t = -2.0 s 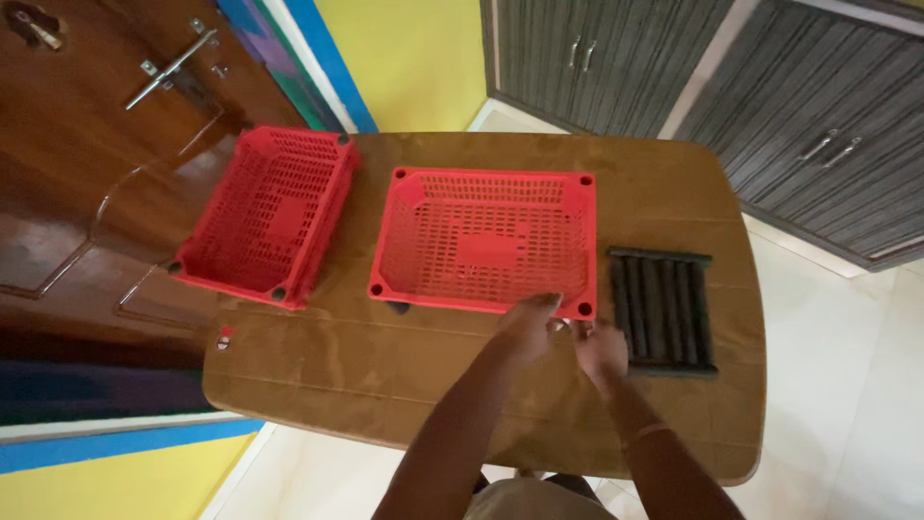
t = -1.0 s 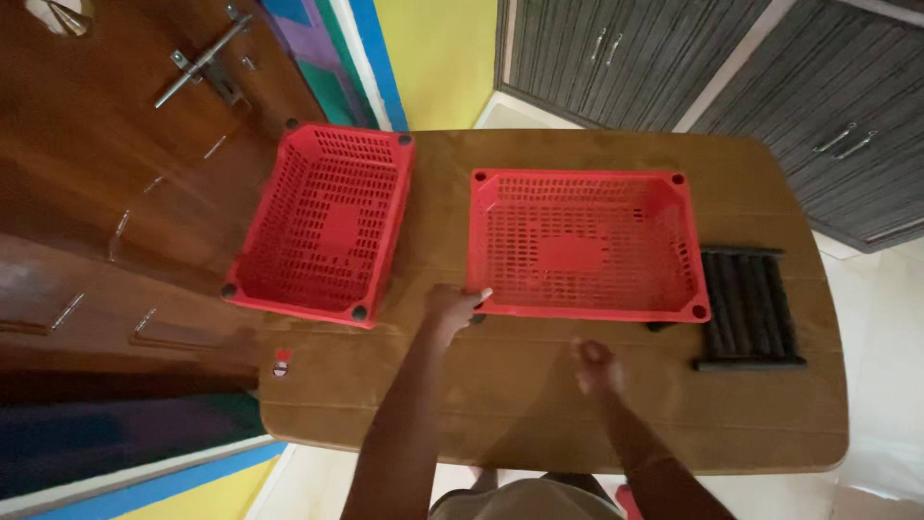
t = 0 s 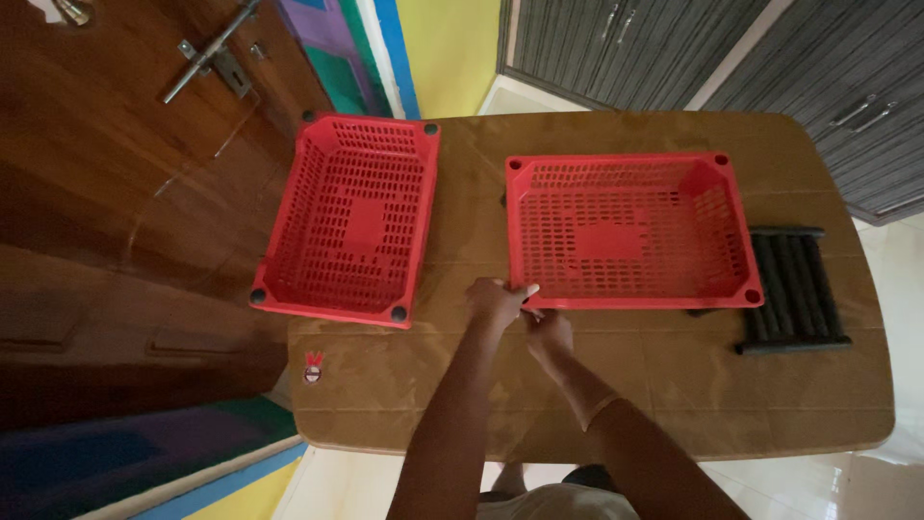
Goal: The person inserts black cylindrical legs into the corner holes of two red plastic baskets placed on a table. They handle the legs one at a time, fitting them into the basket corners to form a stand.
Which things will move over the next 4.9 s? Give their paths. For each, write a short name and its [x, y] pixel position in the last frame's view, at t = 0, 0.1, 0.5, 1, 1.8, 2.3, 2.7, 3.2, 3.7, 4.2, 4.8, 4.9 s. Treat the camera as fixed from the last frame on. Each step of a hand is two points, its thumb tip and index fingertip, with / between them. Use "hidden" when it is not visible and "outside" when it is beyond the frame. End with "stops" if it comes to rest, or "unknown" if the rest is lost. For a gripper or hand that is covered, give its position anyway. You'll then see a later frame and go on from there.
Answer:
red plastic basket with black feet: [621, 235] [622, 235] [621, 235] [621, 232] [615, 223] [597, 227] stops
black cylindrical leg: [794, 345] [794, 345] [794, 345] [794, 345] [794, 345] [794, 345] [794, 345] [808, 334] [828, 347] [833, 328] [806, 302] [808, 292]
left hand: [535, 289]/[516, 297] [535, 290]/[518, 296] [535, 288]/[518, 306] [535, 284]/[515, 306] [536, 277]/[516, 293] [539, 280]/[532, 276] [668, 300]/[664, 289] [781, 344]/[739, 337] [789, 342]/[757, 346] [780, 345]/[764, 340] [783, 352]/[767, 348] [790, 353]/[773, 353]
right hand: [523, 310]/[529, 306] [523, 311]/[531, 306] [523, 312]/[530, 302] [549, 309]/[550, 311] [717, 339]/[718, 338] [812, 314]/[802, 313] [909, 299]/[886, 305] [902, 322]/[871, 331] [894, 331]/[877, 345] [910, 318]/[906, 298] [852, 282]/[843, 258] [839, 280]/[814, 264]

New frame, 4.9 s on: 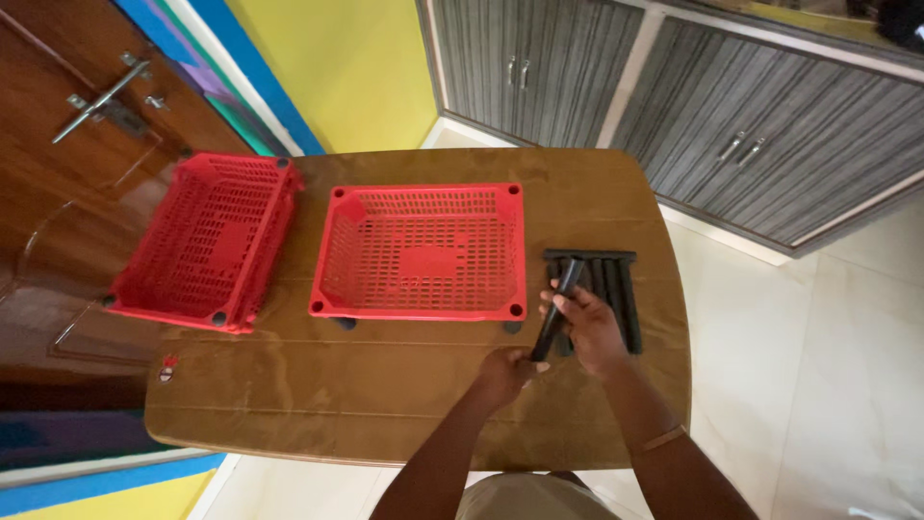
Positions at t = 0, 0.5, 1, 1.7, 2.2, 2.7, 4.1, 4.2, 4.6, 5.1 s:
black cylindrical leg: [556, 312] [565, 273] [536, 287] [536, 297] [541, 289] [528, 287] [532, 270] [531, 271] [533, 266] [511, 276]
left hand: [544, 369]/[537, 369] [487, 322]/[476, 309] [441, 337]/[431, 307] [385, 307]/[374, 306] [337, 300]/[325, 302] [323, 312]/[314, 314] [485, 308]/[491, 300] [488, 303]/[487, 305] stops
right hand: [561, 299]/[553, 286] [550, 293]/[546, 288] [524, 303]/[522, 302] [520, 304]/[551, 299] [525, 300]/[537, 289] [510, 300]/[511, 294] [516, 291]/[520, 268] [516, 290]/[520, 267] [515, 288]/[517, 268] [504, 302]/[509, 282]

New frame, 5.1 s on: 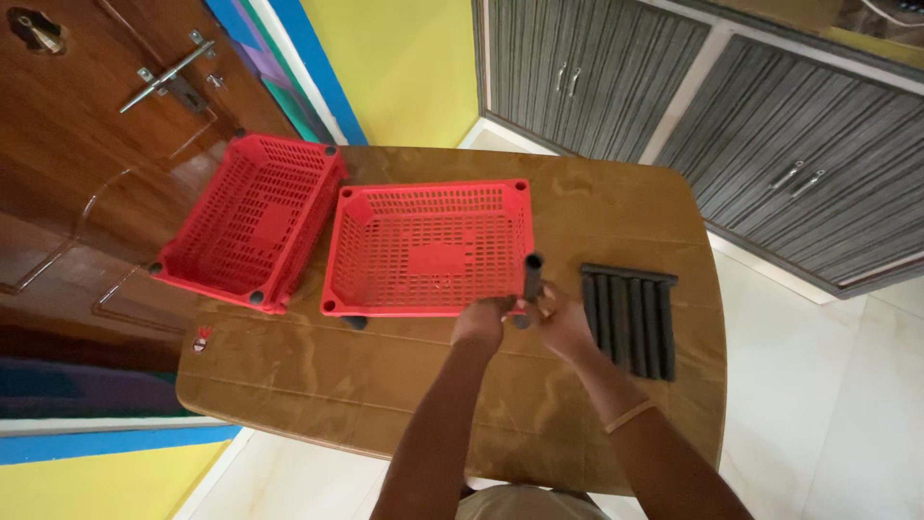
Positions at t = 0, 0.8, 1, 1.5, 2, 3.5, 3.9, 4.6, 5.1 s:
black cylindrical leg: [533, 279] [562, 275] [571, 275] [558, 274] [534, 285] stops
left hand: [507, 301]/[508, 304] [503, 307]/[507, 299] [495, 314]/[512, 299] [492, 319]/[511, 300] [517, 325]/[518, 310] [519, 312]/[517, 306] [520, 303]/[523, 307] [513, 311]/[521, 307] [511, 305]/[518, 310]
right hand: [524, 303]/[530, 285] [533, 298]/[548, 293] [536, 302]/[545, 289] [534, 304]/[539, 297] [524, 313]/[527, 287] [526, 298]/[521, 273] [528, 312]/[529, 281] stops

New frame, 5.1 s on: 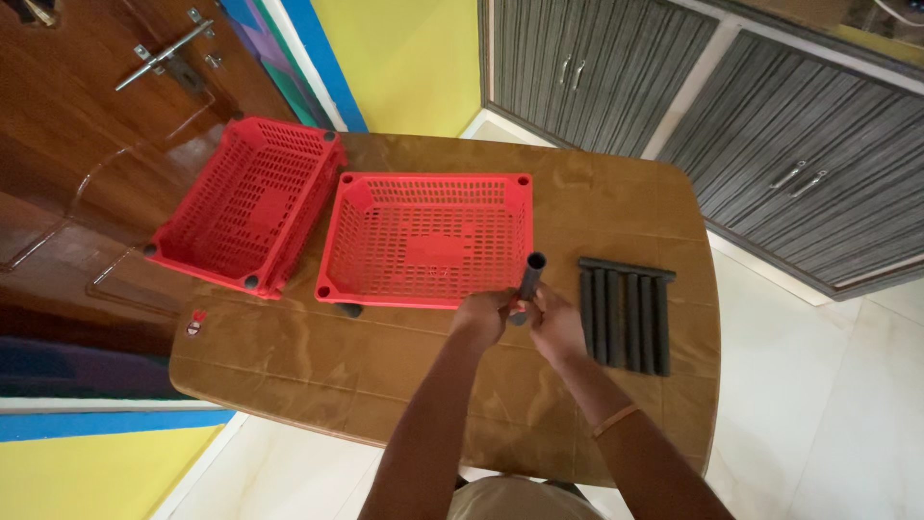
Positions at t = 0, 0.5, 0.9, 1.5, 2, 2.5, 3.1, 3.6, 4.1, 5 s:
left hand: [510, 299]/[517, 305] [515, 296]/[520, 303] [510, 290]/[520, 298] [509, 305]/[512, 299] [543, 295]/[531, 289] [538, 298]/[522, 284] [535, 299]/[520, 289] [536, 299]/[520, 288] [538, 300]/[522, 286] [528, 319]/[522, 297]
right hand: [526, 303]/[531, 283] [523, 301]/[531, 282] [523, 300]/[530, 282] [532, 321]/[538, 289] [516, 304]/[512, 291] [520, 314]/[517, 307] [518, 312]/[520, 302] [520, 312]/[518, 309] [532, 326]/[533, 304] [555, 273]/[565, 232]

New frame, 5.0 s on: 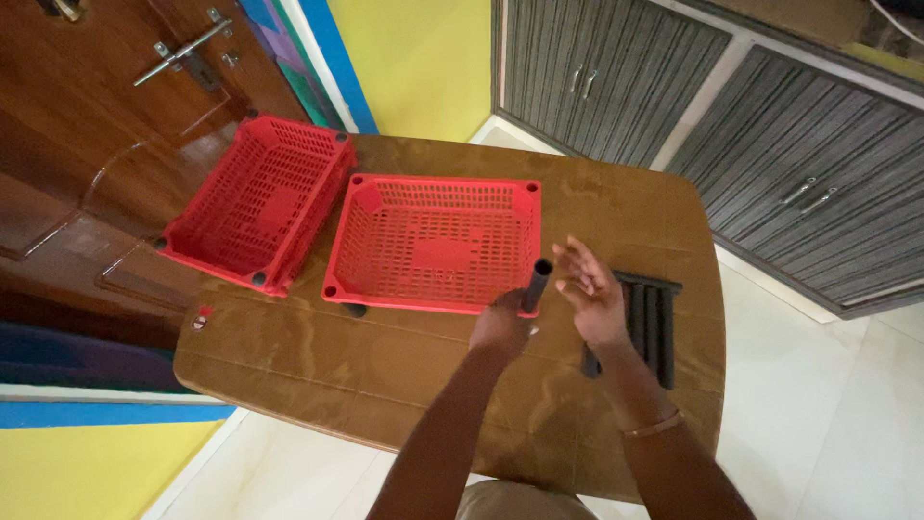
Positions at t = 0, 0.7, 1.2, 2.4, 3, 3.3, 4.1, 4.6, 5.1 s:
left hand: [532, 325]/[527, 304] [522, 314]/[528, 308] [523, 312]/[520, 309] [523, 312]/[526, 309] [521, 312]/[521, 309] [526, 306]/[528, 309] [513, 314]/[515, 315] stops
right hand: [562, 281]/[573, 241] [532, 278]/[530, 266] [534, 280]/[530, 268] [532, 276]/[527, 266] [531, 279]/[529, 260] [532, 304]/[545, 274] [523, 311]/[533, 305] stops

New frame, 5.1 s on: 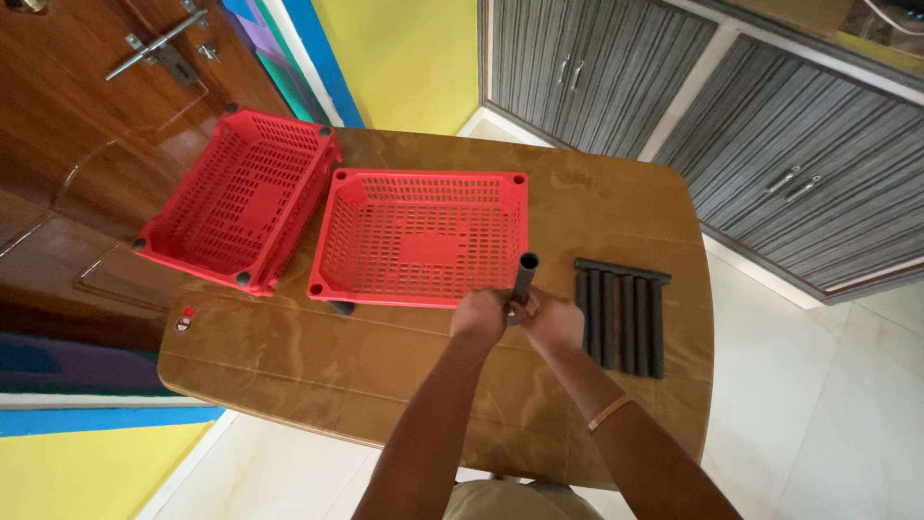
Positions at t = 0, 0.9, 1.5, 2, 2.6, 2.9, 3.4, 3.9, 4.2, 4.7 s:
left hand: [506, 302]/[508, 300] [507, 307]/[504, 303] [506, 308]/[511, 300] [509, 304]/[509, 301] [509, 304]/[509, 303] [507, 305]/[510, 300] [510, 310]/[509, 301] [512, 296]/[513, 299] [499, 299]/[503, 282] [499, 310]/[499, 309]
right hand: [512, 304]/[523, 296] [516, 275]/[513, 256] [515, 273]/[513, 254] [520, 277]/[520, 254] [521, 278]/[521, 255] [519, 276]/[519, 252] [516, 275]/[516, 253] [530, 278]/[551, 234] [581, 313]/[573, 307] [529, 310]/[555, 273]

